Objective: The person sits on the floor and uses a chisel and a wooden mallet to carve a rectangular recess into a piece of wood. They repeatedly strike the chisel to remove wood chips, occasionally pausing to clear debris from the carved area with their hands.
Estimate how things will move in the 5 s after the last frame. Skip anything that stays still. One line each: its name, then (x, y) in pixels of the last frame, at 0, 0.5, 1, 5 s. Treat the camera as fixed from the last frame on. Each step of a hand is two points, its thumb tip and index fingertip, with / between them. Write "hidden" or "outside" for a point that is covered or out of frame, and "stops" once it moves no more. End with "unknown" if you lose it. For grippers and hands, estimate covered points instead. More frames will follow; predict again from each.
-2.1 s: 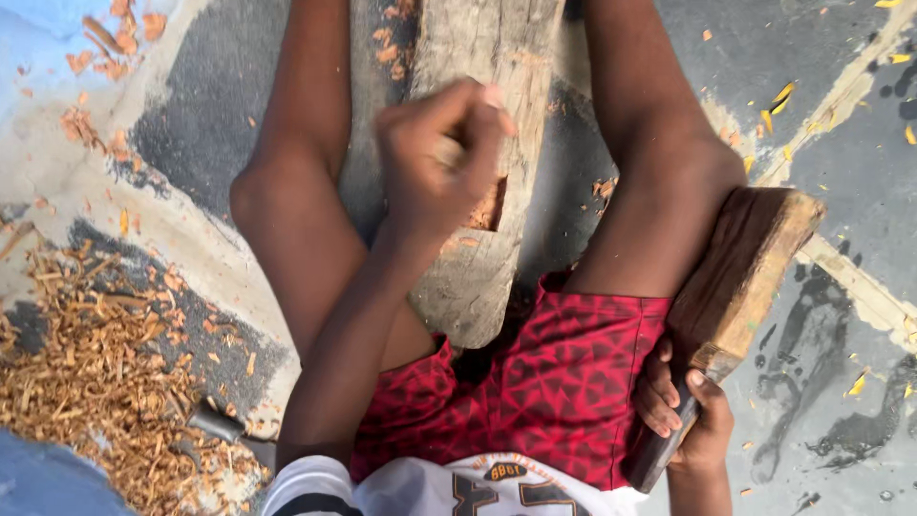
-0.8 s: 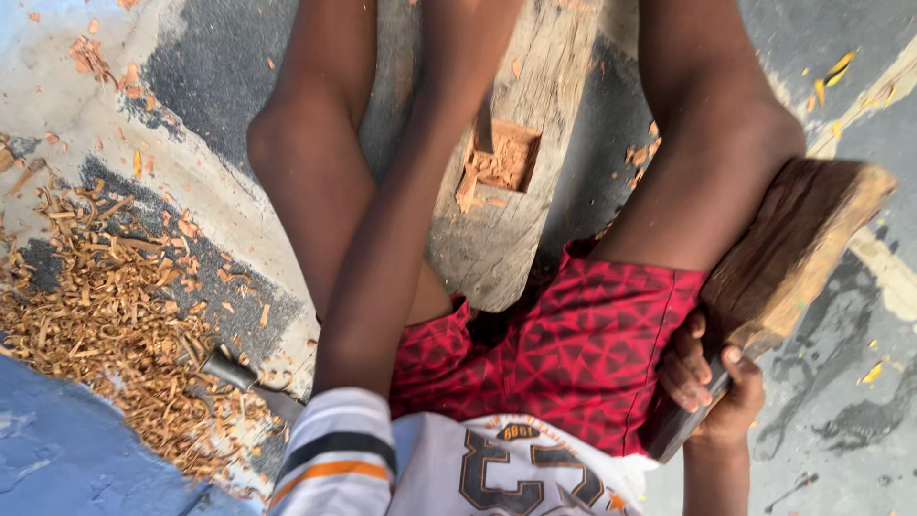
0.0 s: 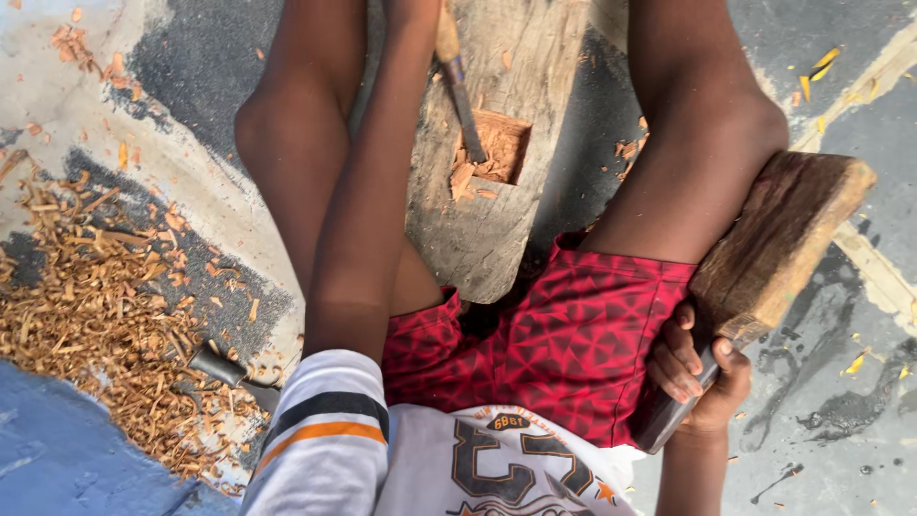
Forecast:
wooden-handled chisel: (438, 120) (424, 124) (443, 89) hidden

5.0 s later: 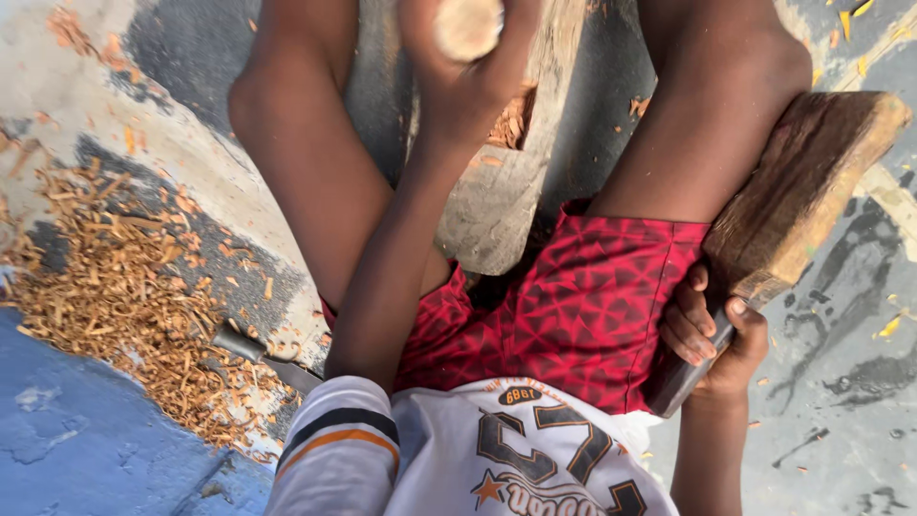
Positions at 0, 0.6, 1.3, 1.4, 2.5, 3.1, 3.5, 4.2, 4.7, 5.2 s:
wooden-handled chisel: hidden (146, 101) (299, 241) (296, 246) (263, 329) (263, 329) (263, 329) hidden hidden hidden
wooden mallet: (791, 212) (783, 218) (816, 337) (791, 354) (829, 359) stops
bent wooden beam with a square recess: (527, 72) (527, 72) (527, 72) (527, 72) (527, 72) outside outside outside outside outside
right hand: (739, 307)/(704, 293) (732, 297)/(695, 281) (753, 344)/(761, 347) (736, 358)/(744, 361) (794, 116)/(865, 98) (546, 82)/(570, 73) (588, 87)/(578, 83) (595, 78)/(545, 81) (625, 48)/(561, 54) (606, 47)/(540, 44)

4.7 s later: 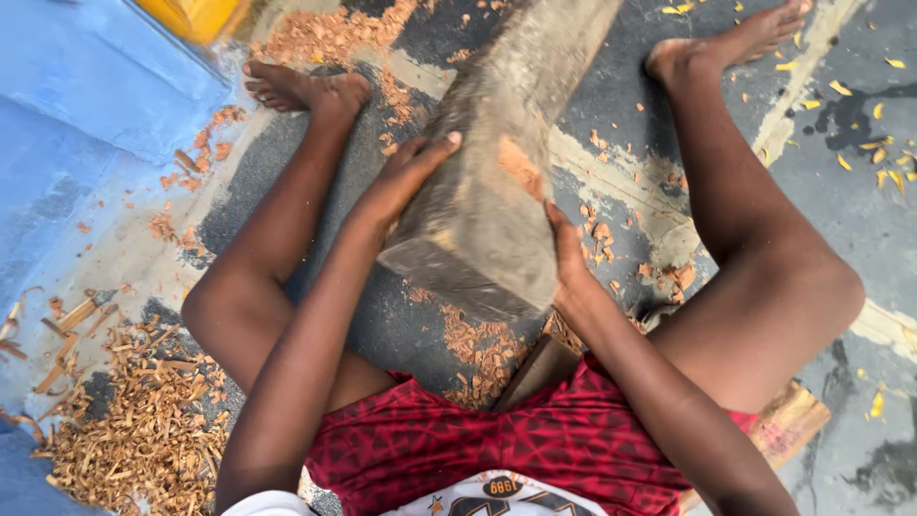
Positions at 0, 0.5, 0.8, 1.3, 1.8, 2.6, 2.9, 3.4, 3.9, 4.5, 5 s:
bent wooden beam with a square recess: (502, 122) (505, 116) (505, 118) (519, 123) (519, 144) (520, 130) (531, 136) (543, 150) (550, 146) (548, 153) (562, 157)
left hand: (455, 146)/(443, 150) (425, 232)/(466, 214) (432, 235)/(471, 234) (470, 259)/(500, 264) (454, 262)/(477, 265) (459, 246)/(487, 250) (466, 246)/(490, 250) (448, 235)/(444, 265) (461, 231)/(436, 244) (461, 240)/(447, 254) (468, 245)/(441, 246)
right hand: (548, 202)/(508, 210) (536, 202)/(491, 206) (557, 194)/(558, 180) (499, 236)/(511, 180) (523, 253)/(553, 217) (483, 240)/(521, 190) (454, 274)/(485, 210) (492, 314)/(530, 265) (500, 321)/(538, 271) (571, 264)/(629, 229) (518, 267)/(602, 223)

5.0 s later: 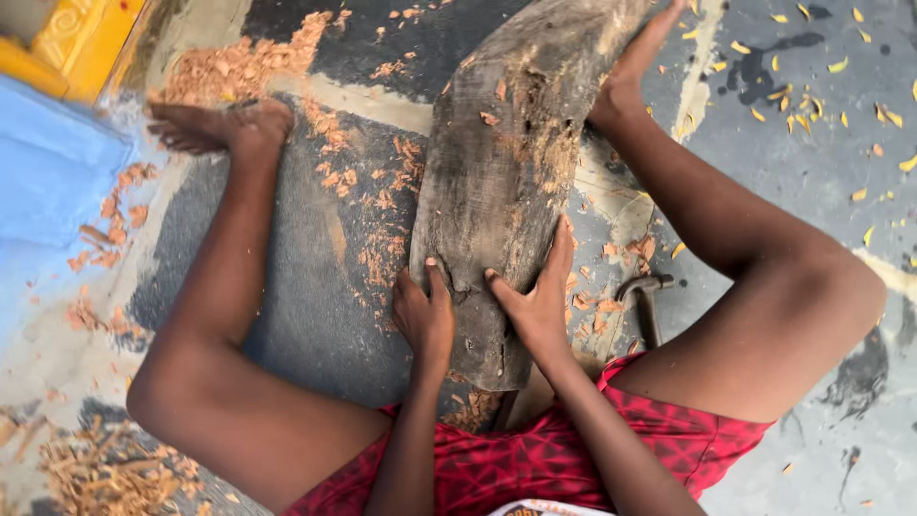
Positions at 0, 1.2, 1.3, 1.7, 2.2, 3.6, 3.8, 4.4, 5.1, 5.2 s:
bent wooden beam with a square recess: (509, 158) (508, 149) (506, 149) (516, 141) (520, 151) (537, 157) (538, 155) (535, 156) (527, 166) (526, 166)
metal claw hammer: (645, 307) (645, 307) (645, 307) (645, 307) (645, 307) (645, 307) (656, 304) (902, 351) (456, 380) (513, 284)
left hand: (432, 263)/(403, 269) (389, 302)/(415, 284) (390, 303)/(415, 287) (340, 271)/(366, 267) (356, 276)/(379, 278) (361, 274)/(386, 272) (359, 273)/(386, 270) (354, 271)/(379, 266) (344, 272)/(375, 261) (345, 270)/(375, 262)
right hand: (489, 277)/(562, 216) (490, 268)/(563, 206) (488, 263)/(559, 203) (495, 263)/(553, 207) (495, 197)/(555, 141) (513, 71)/(549, 34) (504, 67)/(538, 31) (649, 246)/(701, 203) (550, 385)/(571, 367) (558, 344)/(577, 330)

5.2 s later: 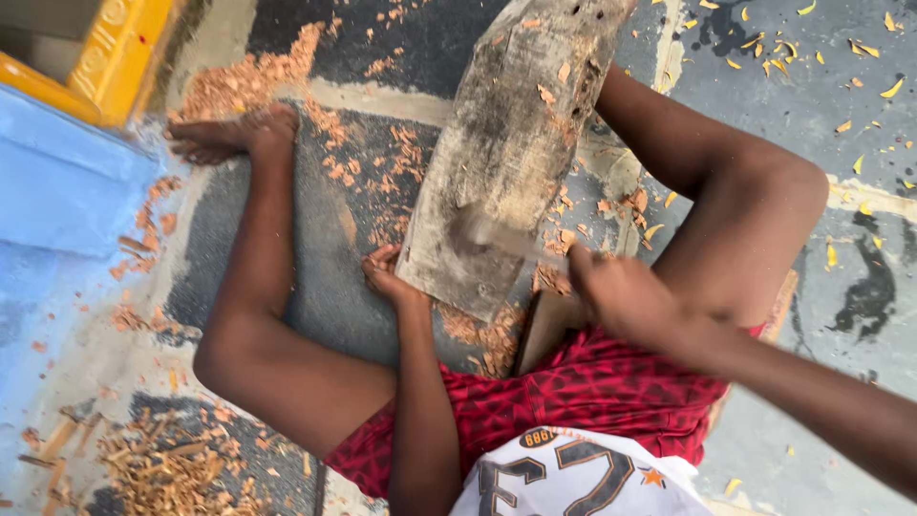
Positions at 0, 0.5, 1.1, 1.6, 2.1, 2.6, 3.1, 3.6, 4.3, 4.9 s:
bent wooden beam with a square recess: (513, 136) (513, 135) (515, 136) (524, 127) (524, 125) (527, 141) (518, 117) (500, 110) (451, 106) (444, 105)
metal claw hammer: (509, 239) (505, 219) (476, 205) (888, 275) (753, 325) stops
left hand: (355, 251)/(383, 241) (359, 254)/(382, 245) (361, 243)/(386, 236) (405, 225)/(408, 221) (384, 247)/(395, 238) (375, 248)/(392, 244) (394, 244)/(404, 245) (408, 243)/(416, 248) (449, 196)/(418, 173) (456, 218)/(418, 211)
right hand: (554, 285)/(571, 269) (547, 263)/(563, 245) (574, 242)/(581, 222) (873, 324)/(868, 348) (830, 277)/(833, 281) (571, 196)/(535, 209) (555, 201)/(523, 198) (563, 191)/(543, 195) (493, 180)/(511, 181) (492, 178)/(482, 184)

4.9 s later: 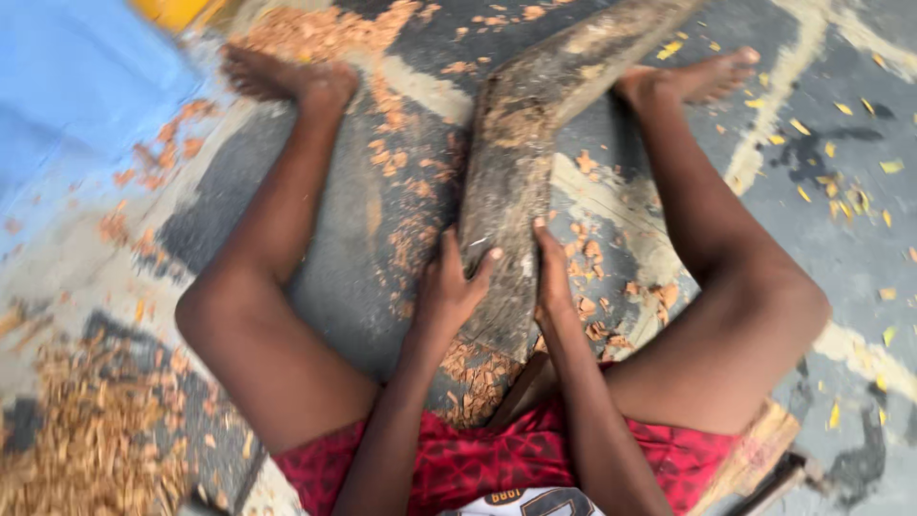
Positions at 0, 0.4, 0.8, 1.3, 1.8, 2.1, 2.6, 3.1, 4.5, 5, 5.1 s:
bent wooden beam with a square recess: (519, 136) (509, 115) (496, 116) (507, 98) (480, 88) (468, 97) (470, 111) (474, 141) (469, 164) (457, 184) (454, 187)
left hand: (491, 254)/(454, 230) (477, 229)/(454, 233) (397, 251)/(427, 255) (455, 248)/(496, 236) (448, 224)/(493, 201) (483, 253)/(527, 230) (371, 271)/(387, 277) (406, 270)/(409, 245) unknown
right hand: (539, 224)/(524, 223) (527, 195)/(512, 208) (496, 176)/(501, 185) (453, 94)/(478, 102) (401, 130)/(440, 108) (392, 153)/(423, 128) (405, 171)/(430, 143) (548, 254)/(555, 241) (498, 285)/(510, 282) (488, 303)/(508, 295) (486, 306)/(508, 298)

